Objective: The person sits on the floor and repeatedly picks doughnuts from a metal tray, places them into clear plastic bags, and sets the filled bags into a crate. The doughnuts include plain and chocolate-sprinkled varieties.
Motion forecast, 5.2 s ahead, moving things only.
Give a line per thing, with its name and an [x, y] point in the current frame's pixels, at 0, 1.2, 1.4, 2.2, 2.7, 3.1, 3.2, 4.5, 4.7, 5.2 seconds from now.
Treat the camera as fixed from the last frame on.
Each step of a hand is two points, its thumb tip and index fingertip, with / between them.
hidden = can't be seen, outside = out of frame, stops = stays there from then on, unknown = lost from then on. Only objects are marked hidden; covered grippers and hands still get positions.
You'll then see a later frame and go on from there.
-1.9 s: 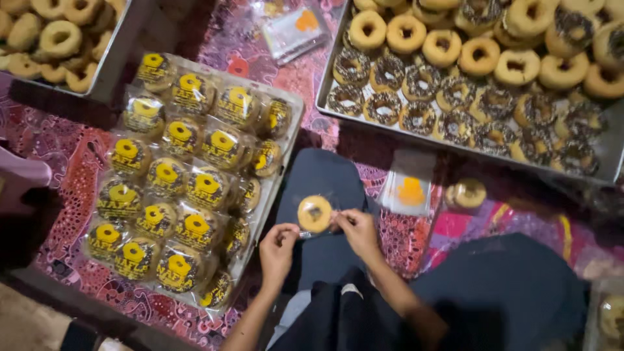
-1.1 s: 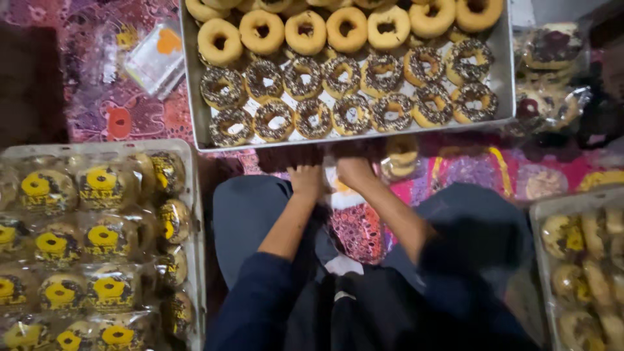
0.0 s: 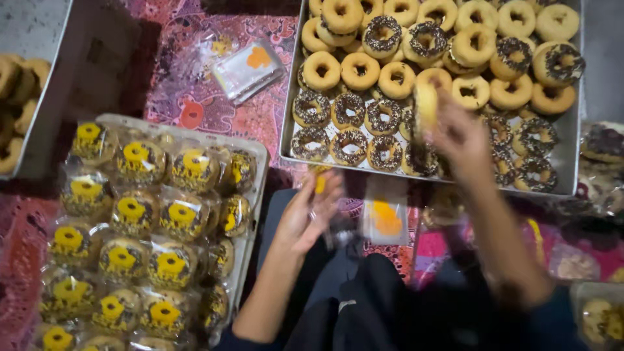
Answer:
bagged doughnut: [447, 198] [447, 198] [447, 198] [447, 198] [440, 227] [526, 310] [560, 350] outside stops
pair of bagged doughnuts: [453, 222] [453, 222] [453, 222] [453, 222] [453, 222] [453, 222] [453, 222] outside outside outside
chocolate-sprinkled doughnut: [426, 107] [415, 335] outside [326, 244] [433, 224] [483, 314] outside hidden hidden hidden
clear bag with yellow logo: [325, 195] [416, 329] outside [326, 247] [433, 224] [483, 314] outside hidden hidden hidden
left hand: [308, 176]/[329, 172] [413, 296]/[422, 294] [418, 348]/[432, 338] [307, 263]/[307, 260] [421, 213]/[408, 217] [440, 267]/[458, 284] [470, 308]/[488, 326] [517, 347]/outside outside [502, 331]/[509, 341]
right hand: [426, 135]/[425, 126] [436, 315]/[436, 300] [497, 283]/[508, 270] [352, 255]/[351, 251] [439, 218]/[437, 219] [519, 338]/[536, 286] outside/[542, 320] outside outside outside

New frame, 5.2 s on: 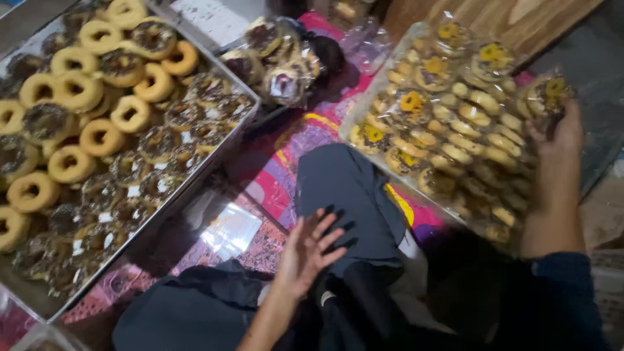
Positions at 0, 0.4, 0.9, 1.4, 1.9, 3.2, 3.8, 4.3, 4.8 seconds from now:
chocolate-sprinkled doughnut: hidden hidden hidden hidden [69, 58] [199, 295] [274, 342] outside [183, 348]
clear bag with yellow logo: hidden [222, 229] [234, 231] [178, 270] [116, 304] [191, 307] [266, 348] outside [184, 350]
left hand: [302, 221]/[325, 212] [196, 255]/[196, 245] [238, 242]/[198, 224] [161, 269]/[163, 255] [102, 304]/[123, 274] [224, 306]/[140, 316] [247, 323]/[256, 307] outside/[196, 334] outside

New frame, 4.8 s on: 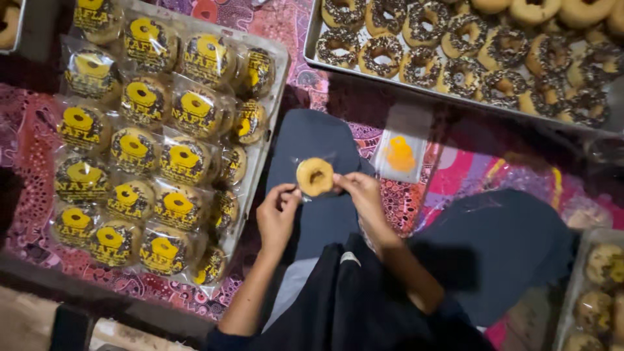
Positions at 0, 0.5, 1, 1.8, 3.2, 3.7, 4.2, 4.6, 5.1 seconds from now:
chocolate-sprinkled doughnut: [315, 176] [460, 146] [459, 147] [459, 147] [459, 147] [459, 147] [459, 147] [459, 147] hidden
clear bag with yellow logo: [315, 178] [460, 146] [459, 147] [459, 147] [459, 147] [459, 147] [459, 147] [459, 147] hidden
chocolate-sprinkled doughnut: hidden hidden hidden hidden [431, 207] [450, 246] [385, 200] [324, 187] [475, 155]
clear bag with yellow logo: [401, 151] [401, 151] [394, 143] [293, 86] [440, 215] [465, 253] [390, 199] [325, 186] [476, 154]
left hand: [295, 187]/[295, 183] [381, 144]/[375, 132] [374, 155]/[373, 131] [269, 102]/[288, 93] [410, 181]/[409, 157] [428, 223]/[440, 224] [361, 179]/[361, 176] [317, 206]/[311, 197] [390, 162]/[382, 132]
right hand: [337, 177]/[337, 176] [412, 169]/[450, 144] [388, 141]/[394, 134] outside [443, 171]/[440, 162] [471, 214]/[470, 194] [405, 175]/[396, 174] [341, 195]/[342, 185] [425, 146]/[428, 144]

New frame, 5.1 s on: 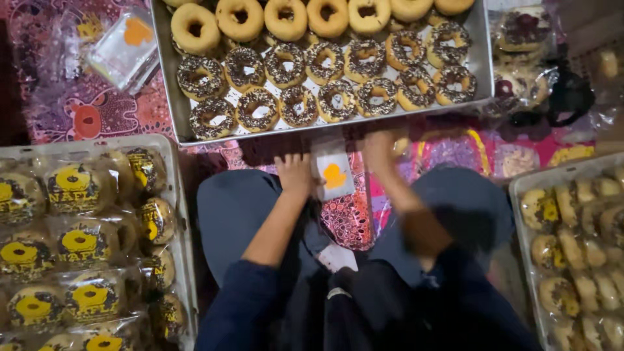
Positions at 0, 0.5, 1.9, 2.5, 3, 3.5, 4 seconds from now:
chocolate-sprinkled doughnut: [399, 146] [379, 146] stops
clear bag with yellow logo: [399, 146] [379, 146] stops
chocolate-sprinkled doughnut: hidden hidden [372, 190] [340, 215] [361, 281] [323, 277] [248, 236]
clear bag with yellow logo: [332, 173] [320, 169] [318, 161] [340, 215] [360, 274] [323, 273] [248, 238]
left hand: [325, 181]/[308, 154] [303, 167]/[279, 149] [281, 155]/[312, 141] [325, 201]/[328, 185] [347, 284]/[359, 272] [291, 254]/[303, 244] [239, 262]/[237, 256]
right hand: [355, 151]/[358, 148] [316, 173]/[316, 163] [370, 210]/[443, 147] [360, 215]/[356, 206] [411, 214]/[406, 193] [326, 233]/[312, 232] [269, 234]/[272, 223]

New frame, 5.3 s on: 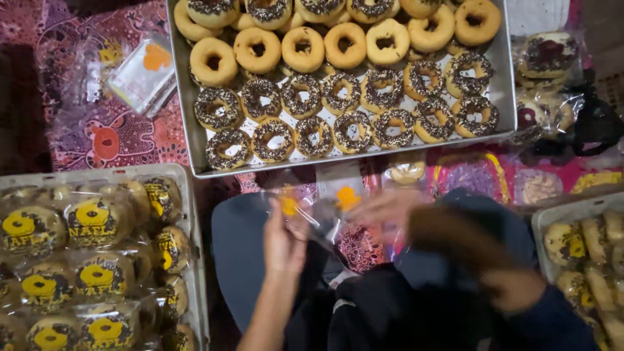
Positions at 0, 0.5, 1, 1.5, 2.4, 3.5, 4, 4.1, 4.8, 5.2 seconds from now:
chocolate-sprinkled doughnut: hidden hidden hidden hidden hidden [485, 202] [420, 184] [425, 183] outside outside
clear bag with yellow logo: hidden hidden hidden hidden hidden hidden hidden hidden [479, 315] outside
chocolate-sprinkled doughnut: [406, 174] [406, 174] [406, 174] [406, 174] [406, 174] [406, 174] [394, 176] [397, 175] [503, 342] outside
clear bag with yellow logo: [406, 174] [406, 174] [406, 174] [406, 174] [406, 174] [406, 174] [394, 176] [397, 175] [503, 342] outside
chocolate-sprinkled doughnut: [407, 170] [407, 170] [407, 170] [407, 170] [407, 170] [473, 320] outside outside hidden hidden
clear bag with yellow logo: [407, 170] [407, 170] [407, 170] [407, 170] [407, 170] [473, 320] outside outside hidden hidden
chocolate-sprinkled doughnut: [422, 4] [412, 141] [363, 236] outside [264, 275] [503, 349] outside outside outside outside
clear bag with yellow logo: [297, 210] [296, 193] [359, 246] outside [262, 285] outside outside outside outside outside
left hand: [272, 200]/[290, 191] [281, 179]/[303, 168] [355, 230]/[360, 217] [383, 316]/[392, 308] [239, 298]/[246, 294] [439, 300]/[454, 307] [391, 169]/[364, 171] [399, 170]/[375, 171] [454, 274]/[466, 285] [490, 296]/[504, 312]
right hand: [378, 186]/[362, 161] [422, 158]/[506, 92] [390, 279]/[430, 246] [419, 322]/[409, 304] [295, 275]/[294, 268] outside/[514, 298] outside outside outside/[540, 297] outside

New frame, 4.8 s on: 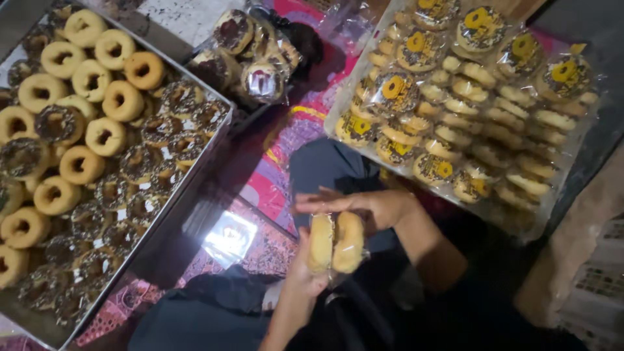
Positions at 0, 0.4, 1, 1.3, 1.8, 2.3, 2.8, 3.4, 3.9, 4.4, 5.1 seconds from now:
chocolate-sprinkled doughnut: [321, 243] [390, 238] [584, 111] [572, 112] [555, 108] hidden hidden hidden hidden hidden hidden
clear bag with yellow logo: [321, 243] [399, 229] [588, 109] [578, 111] hidden hidden hidden hidden hidden hidden hidden
chocolate-sprinkled doughnut: [348, 242] [413, 250] [611, 98] [599, 102] [577, 105] hidden hidden hidden hidden hidden hidden
clear bag with yellow logo: [348, 242] [413, 250] [611, 98] [599, 102] [577, 105] hidden hidden hidden hidden hidden hidden
chocolate-sprinkled doughnut: outside outside outside outside outside outside outside outside [121, 339] [160, 307] outside
clear bag with yellow logo: [229, 239] [229, 239] [229, 239] [229, 239] [229, 239] [229, 239] [237, 242] [132, 347] [100, 345] [163, 293] outside
left hand: [301, 224]/[323, 216] [314, 223]/[346, 212] [252, 261]/[264, 248] [243, 264]/[254, 253] [232, 270]/[242, 257] [202, 257]/[191, 255] [226, 257]/[209, 252] outside/[102, 342] outside/[67, 342] [151, 310]/[153, 291] outside
right hand: [349, 248]/[305, 207] [432, 245]/[401, 199] outside [620, 87]/[606, 82] [623, 99]/[611, 92] [343, 142]/[337, 134] [204, 250]/[206, 241] [56, 218]/outside [174, 320]/[115, 274] [179, 328]/[138, 314] [225, 300]/[211, 292]

